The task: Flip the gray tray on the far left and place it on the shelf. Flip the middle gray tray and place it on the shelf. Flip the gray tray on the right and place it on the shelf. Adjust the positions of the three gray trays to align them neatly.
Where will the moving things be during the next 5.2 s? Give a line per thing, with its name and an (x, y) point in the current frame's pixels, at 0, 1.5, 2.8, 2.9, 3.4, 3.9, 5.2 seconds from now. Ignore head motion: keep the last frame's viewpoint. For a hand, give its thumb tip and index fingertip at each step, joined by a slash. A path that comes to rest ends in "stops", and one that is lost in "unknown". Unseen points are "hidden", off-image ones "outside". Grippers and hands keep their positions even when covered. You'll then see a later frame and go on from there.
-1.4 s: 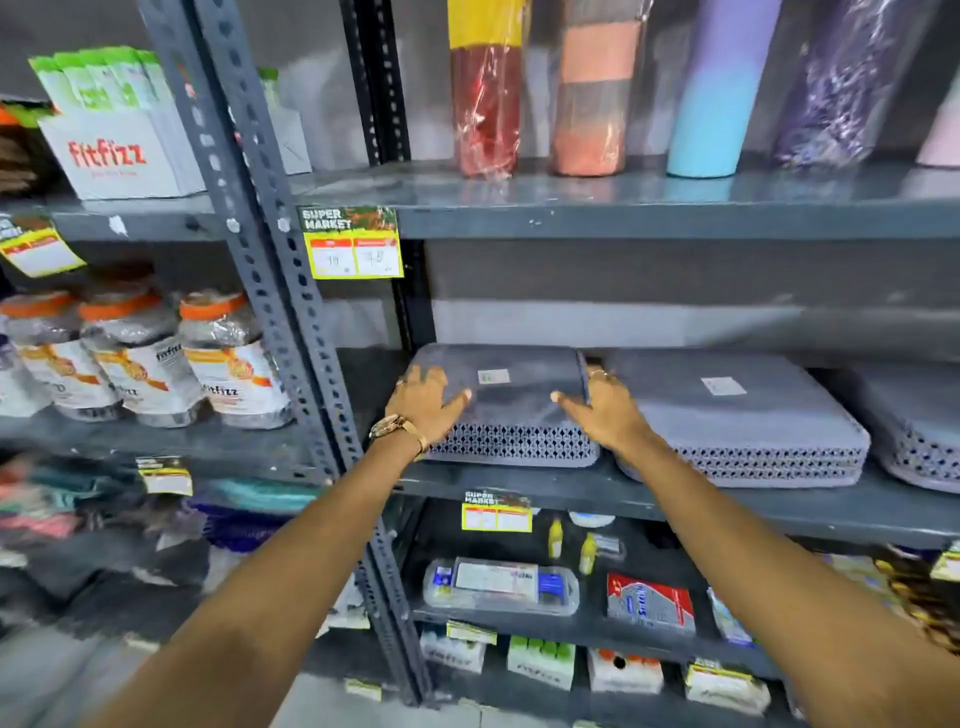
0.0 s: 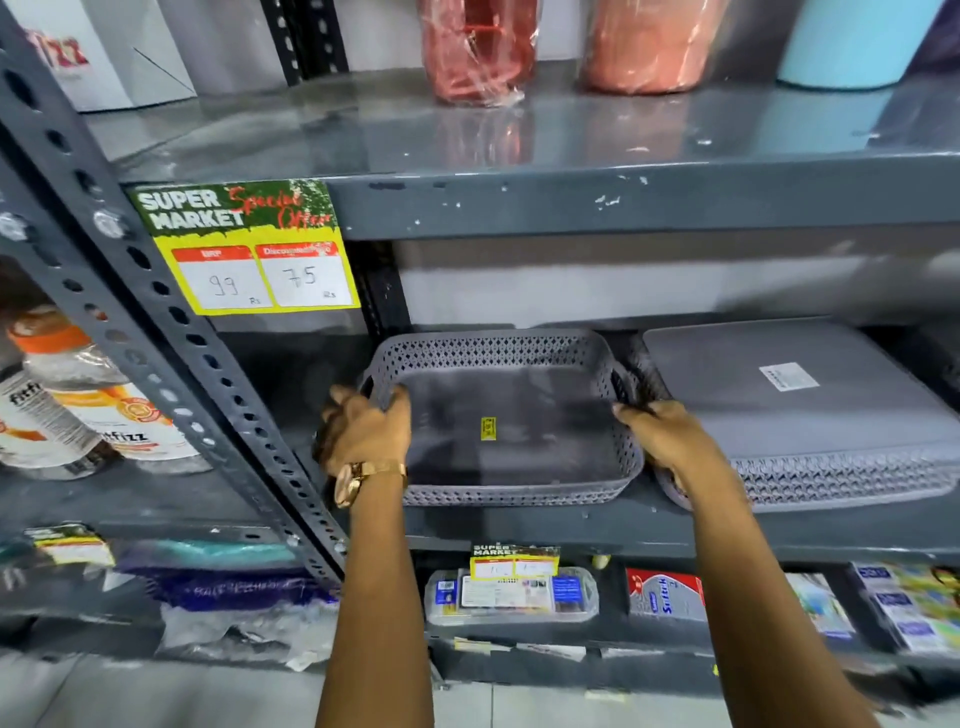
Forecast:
gray perforated plastic tray: (495, 419) (428, 414) (428, 414) (428, 414) (428, 414) (428, 414) (470, 412)
gray perforated plastic tray: (799, 410) (839, 417) outside outside outside outside (869, 435)
left hand: (395, 386)/(338, 397) (712, 409)/(671, 426) outside outside outside (840, 437)/(783, 411) (683, 442)/(662, 451)
right hand: (609, 401)/(621, 426) outside outside outside outside outside outside

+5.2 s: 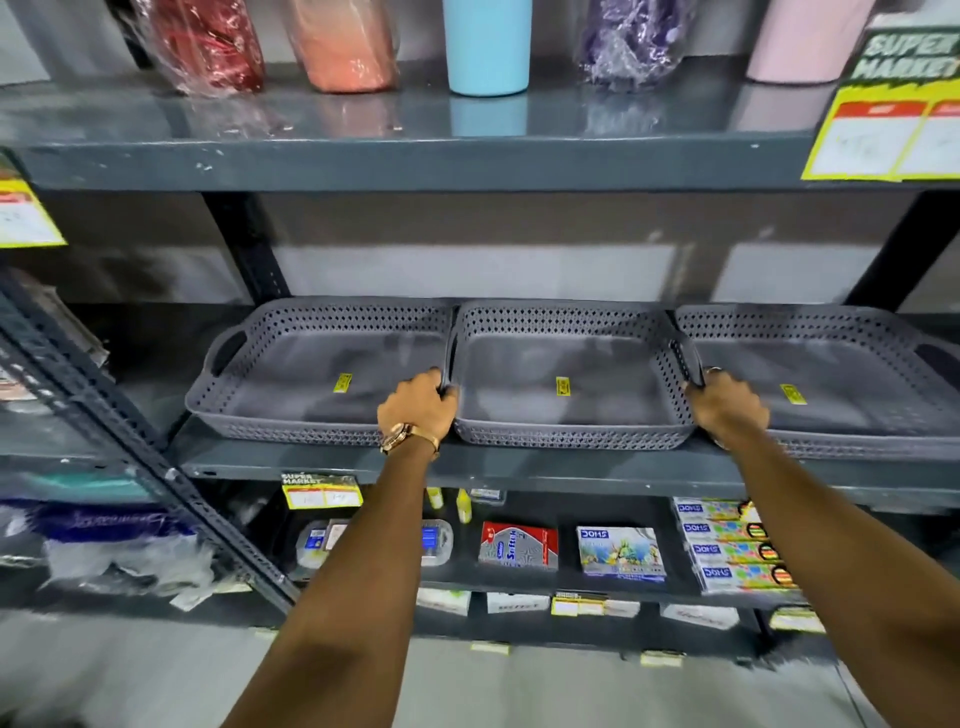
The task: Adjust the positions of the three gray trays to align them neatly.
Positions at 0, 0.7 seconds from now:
gray perforated plastic tray: (330, 372) (316, 391)
gray perforated plastic tray: (569, 375) (577, 399)
gray perforated plastic tray: (816, 380) (838, 403)
left hand: (452, 386)/(442, 395) (450, 413)/(434, 421)
right hand: (691, 386)/(707, 392) (706, 406)/(714, 412)

